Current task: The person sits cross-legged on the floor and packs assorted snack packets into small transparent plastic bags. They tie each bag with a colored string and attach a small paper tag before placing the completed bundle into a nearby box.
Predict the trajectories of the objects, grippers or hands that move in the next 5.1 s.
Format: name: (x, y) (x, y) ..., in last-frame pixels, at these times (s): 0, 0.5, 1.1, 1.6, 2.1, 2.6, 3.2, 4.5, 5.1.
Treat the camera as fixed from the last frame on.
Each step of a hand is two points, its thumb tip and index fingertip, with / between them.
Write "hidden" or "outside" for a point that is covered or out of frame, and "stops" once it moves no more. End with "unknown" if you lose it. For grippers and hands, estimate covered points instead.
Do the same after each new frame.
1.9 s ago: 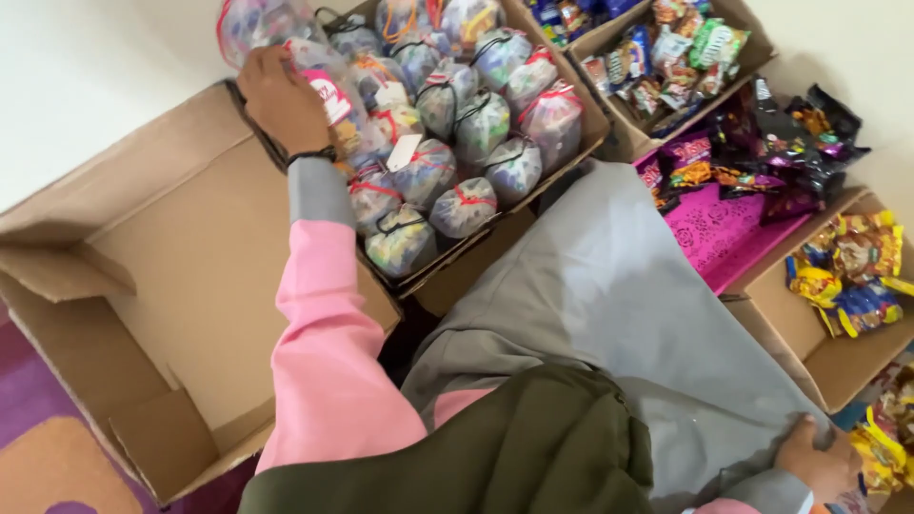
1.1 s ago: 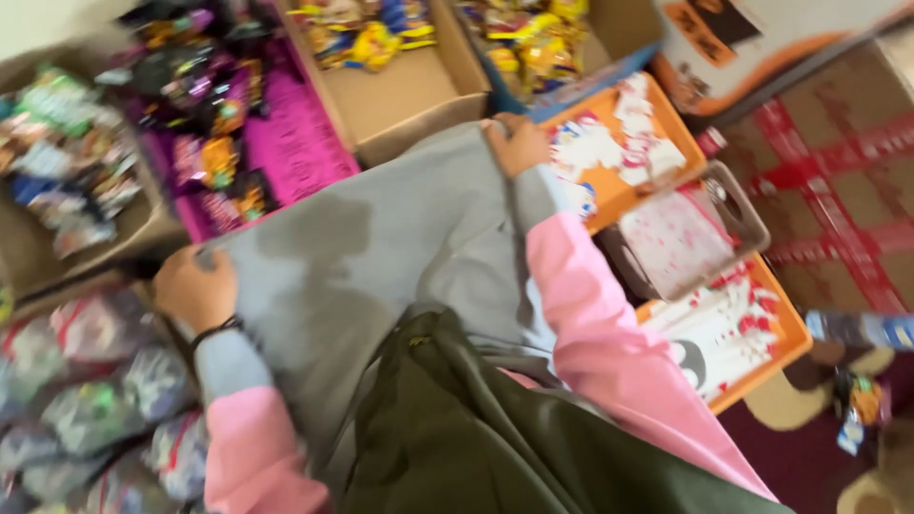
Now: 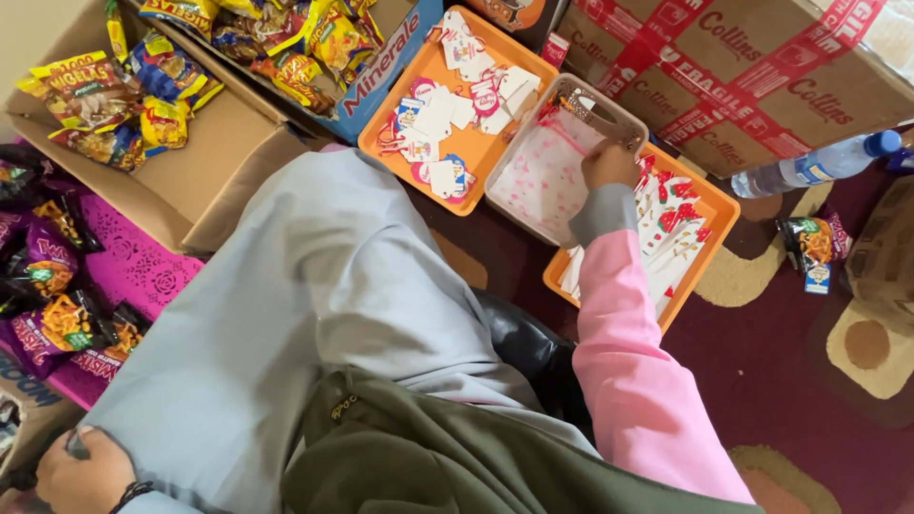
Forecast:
translucent patterned bag with red drawstring: (550, 174) (557, 145) (211, 272) (44, 408) (98, 404) outside outside outside outside
purple Twisko snack packet: hidden hidden hidden hidden hidden hidden hidden (95, 297) (129, 275)
left hand: (79, 431)/(69, 439) (83, 432)/(66, 435) (277, 294)/(219, 258) (132, 366)/(130, 351) (181, 392)/(173, 364) (60, 455)/(14, 417) outside (40, 369)/outside (75, 370)/outside
right hand: (599, 159)/(590, 158) (619, 119)/(616, 119) (313, 276)/(294, 271) (264, 267)/(239, 258) (264, 284)/(229, 290) (174, 324)/(148, 310) (11, 335)/outside (142, 306)/(109, 271) (111, 290)/(122, 264)

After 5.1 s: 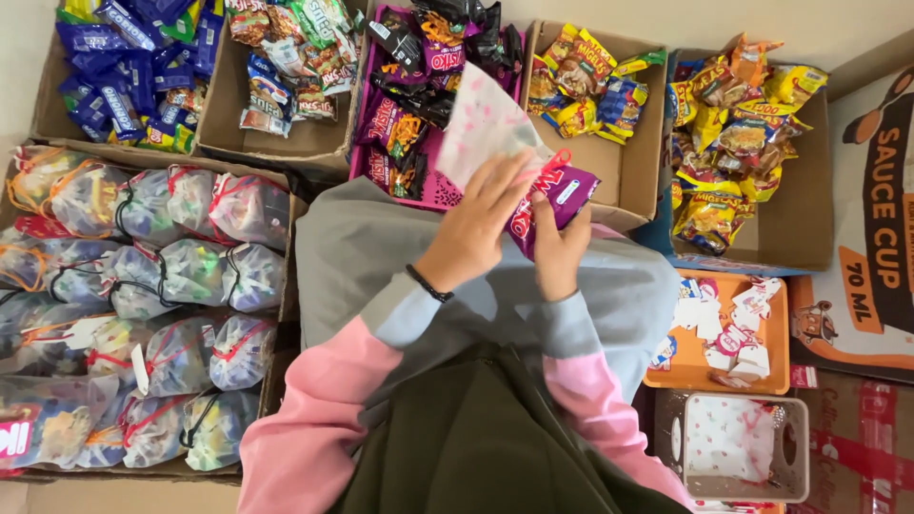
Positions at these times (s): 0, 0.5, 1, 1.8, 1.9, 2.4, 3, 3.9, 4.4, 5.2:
translucent patterned bag with red drawstring: (488, 131) (516, 167) (523, 179) (462, 147) (460, 146) (462, 159) (488, 226) (491, 252) (551, 257) (537, 298)
purple Twisko snack packet: (551, 203) (543, 203) (522, 197) (458, 154) (457, 153) (459, 166) (479, 232) hidden hidden (555, 315)
blue and yellow snack packet: (618, 111) (618, 111) (618, 111) (618, 111) (614, 117) (630, 127) (613, 239) (493, 297) (496, 309) (501, 329)
left hand: (487, 217)/(539, 170) (510, 232)/(554, 191) (485, 217)/(524, 165) (432, 170)/(458, 115) (432, 170)/(456, 116) (434, 182)/(459, 127) (451, 239)/(486, 187) (510, 330)/(567, 302) (501, 319)/(544, 286) (518, 332)/(458, 237)
right hand: (536, 198)/(554, 193) (517, 208)/(580, 194) (507, 203)/(524, 187) (609, 139)/(604, 150) (608, 137)/(604, 151) (618, 147)/(627, 149) (630, 245)/(645, 225) (517, 305)/(543, 267) (513, 277)/(529, 259) (525, 327)/(556, 281)

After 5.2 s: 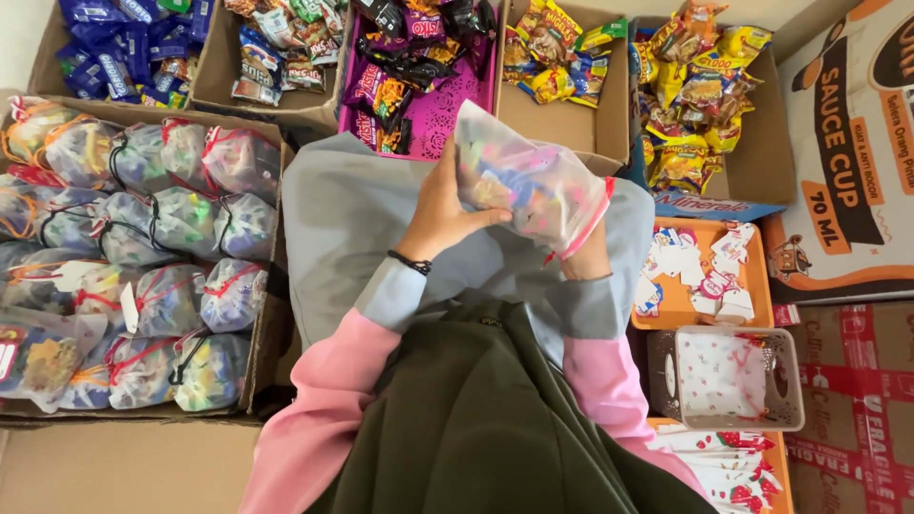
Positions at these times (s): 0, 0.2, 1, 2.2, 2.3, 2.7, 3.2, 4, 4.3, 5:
translucent patterned bag with red drawstring: (531, 183) (521, 180) (478, 164) (432, 102) (426, 106) (413, 99) (412, 93) (441, 107) (449, 128) (426, 140)
purple Twisko snack packet: (550, 197) (540, 193) (489, 172) hidden hidden (414, 91) (417, 88) (446, 119) (460, 134) hidden
blue and yellow snack packet: (500, 180) (491, 176) (443, 165) (427, 113) (421, 116) hidden hidden hidden hidden hidden
brown and white snack packet with red lettering: hidden hidden hidden hidden hidden hidden (283, 73) (425, 76) (435, 126) (431, 152)
left hand: (515, 219)/(453, 130) (512, 214)/(453, 127) (452, 167)/(410, 143) (405, 118)/(415, 83) (404, 118)/(414, 84) (361, 61)/(370, 56) (308, 82)/(296, 81) (401, 95)/(417, 69) (408, 136)/(428, 110) (416, 141)/(419, 137)
right hand: (522, 212)/(548, 166) (507, 203)/(529, 158) (537, 203)/(540, 167) (465, 107)/(457, 56) (456, 105)/(443, 79) (451, 96)/(431, 75) (438, 99)/(434, 62) (460, 129)/(457, 71) (470, 153)/(474, 90) (441, 174)/(435, 102)

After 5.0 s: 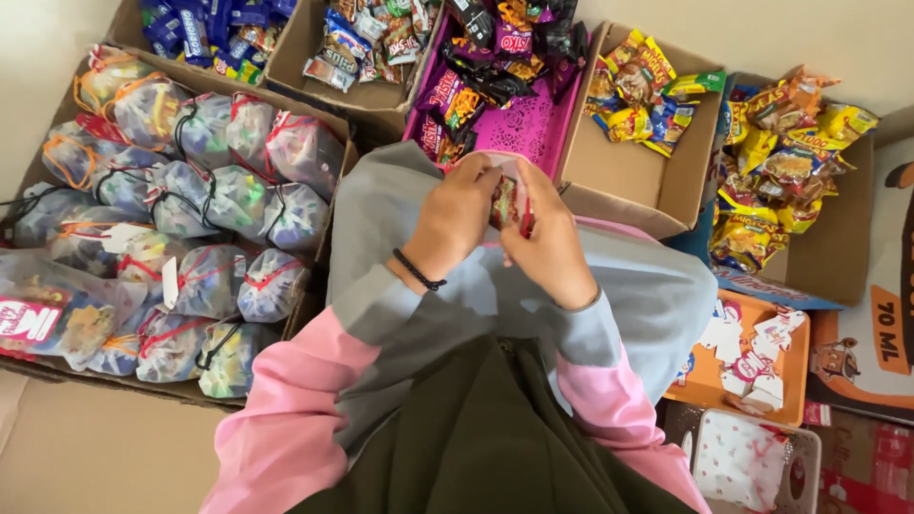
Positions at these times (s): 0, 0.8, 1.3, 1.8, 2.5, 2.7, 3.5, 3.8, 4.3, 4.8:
translucent patterned bag with red drawstring: (503, 188) (480, 171) (459, 145) (407, 74) (417, 82) (429, 112) (502, 245) (503, 272) (520, 260) (523, 280)
brown and white snack packet with red lettering: (504, 200) (488, 177) (447, 143) (405, 68) (414, 80) (423, 109) hidden hidden hidden hidden
yellow and green Siip snack packet: hidden hidden hidden hidden (229, 15) (314, 50) (505, 251) (505, 268) (523, 272) (527, 280)
left hand: (491, 185)/(495, 182) (505, 251)/(491, 192) (402, 161)/(394, 126) (220, 25)/(229, 24) (239, 22)/outside (312, 66)/outside (478, 243)/(526, 215) (500, 263)/(531, 236) (543, 308)/(536, 290) (459, 245)/(495, 225)
right hand: (510, 227)/(523, 155) (517, 205)/(514, 131) (494, 165)/(490, 98) (439, 90)/(450, 24) (449, 101)/(451, 37) (460, 132)/(463, 65) (503, 281)/(525, 201) (499, 301)/(515, 229) (537, 302)/(546, 234) (549, 304)/(563, 239)

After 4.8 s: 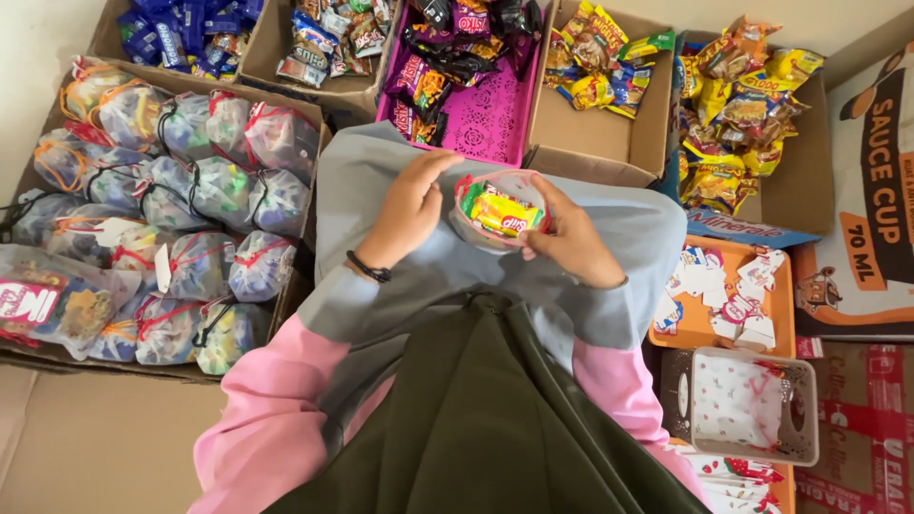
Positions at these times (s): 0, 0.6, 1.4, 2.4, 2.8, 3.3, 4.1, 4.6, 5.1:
translucent patterned bag with red drawstring: (497, 211) (498, 212) (497, 213) (506, 224) (498, 221) (482, 234) (482, 227) (472, 221) (475, 223)
yellow and green Siip snack packet: (501, 211) (501, 211) (497, 221) (508, 217) (503, 206) (483, 216) (487, 214) (479, 211) (480, 212)
left hand: (432, 183)/(463, 157) (464, 177)/(468, 168) (419, 142)/(421, 136) (457, 220)/(469, 202) (465, 191)/(465, 192) (465, 193)/(463, 190) (466, 201)/(461, 195) (458, 162)/(458, 187) (452, 185)/(469, 141)
right hand: (525, 234)/(531, 171) (540, 231)/(530, 175) (592, 220)/(589, 184) (598, 208)/(595, 187) (550, 204)/(547, 185) (481, 212)/(477, 197) (495, 189)/(488, 181) (483, 189)/(477, 183) (484, 191)/(478, 182)

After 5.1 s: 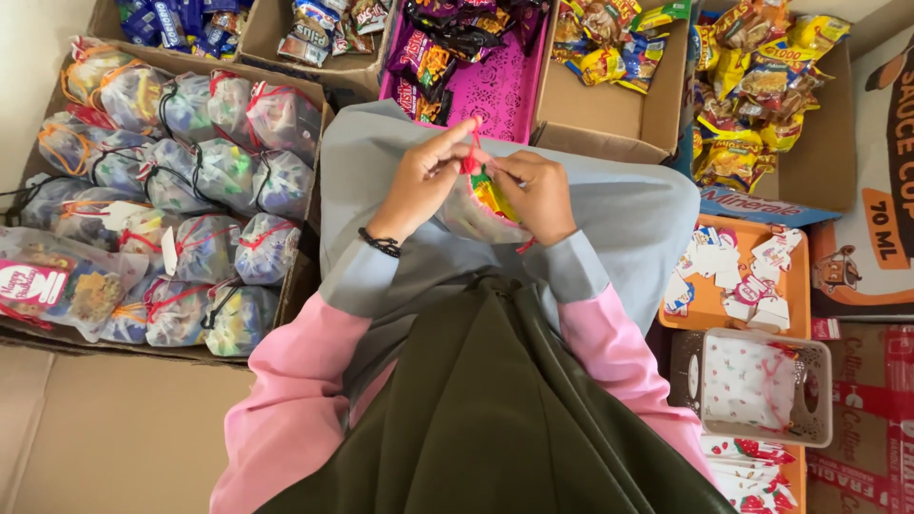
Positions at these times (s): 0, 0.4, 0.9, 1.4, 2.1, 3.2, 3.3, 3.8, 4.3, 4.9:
translucent patterned bag with red drawstring: (483, 206) (478, 194) (483, 183) (490, 172) (578, 241) (548, 215) (547, 214) (529, 214) (522, 224) (501, 233)
yellow and green Siip snack packet: (488, 194) (486, 185) (492, 167) (491, 159) hidden hidden hidden hidden hidden hidden
small white paper tag: hidden hidden hidden hidden hidden hidden (727, 303) (691, 235) (575, 204) (573, 222)
left hand: (459, 166)/(477, 119) (455, 143)/(442, 92) (446, 117)/(433, 88) (381, 87)/(390, 94) (596, 229)/(621, 210) (565, 183)/(569, 185) (565, 181)/(567, 181) (554, 181)/(558, 174) (549, 190)/(560, 183) (562, 200)/(574, 194)
right hand: (493, 172)/(486, 163) (494, 175)/(496, 160) (535, 212)/(534, 219) (616, 206)/(601, 209) (644, 236)/(645, 232) (712, 287)/(714, 292) (724, 286)/(724, 287) (694, 240)/(703, 220) (596, 205)/(612, 169) (583, 202)/(581, 192)

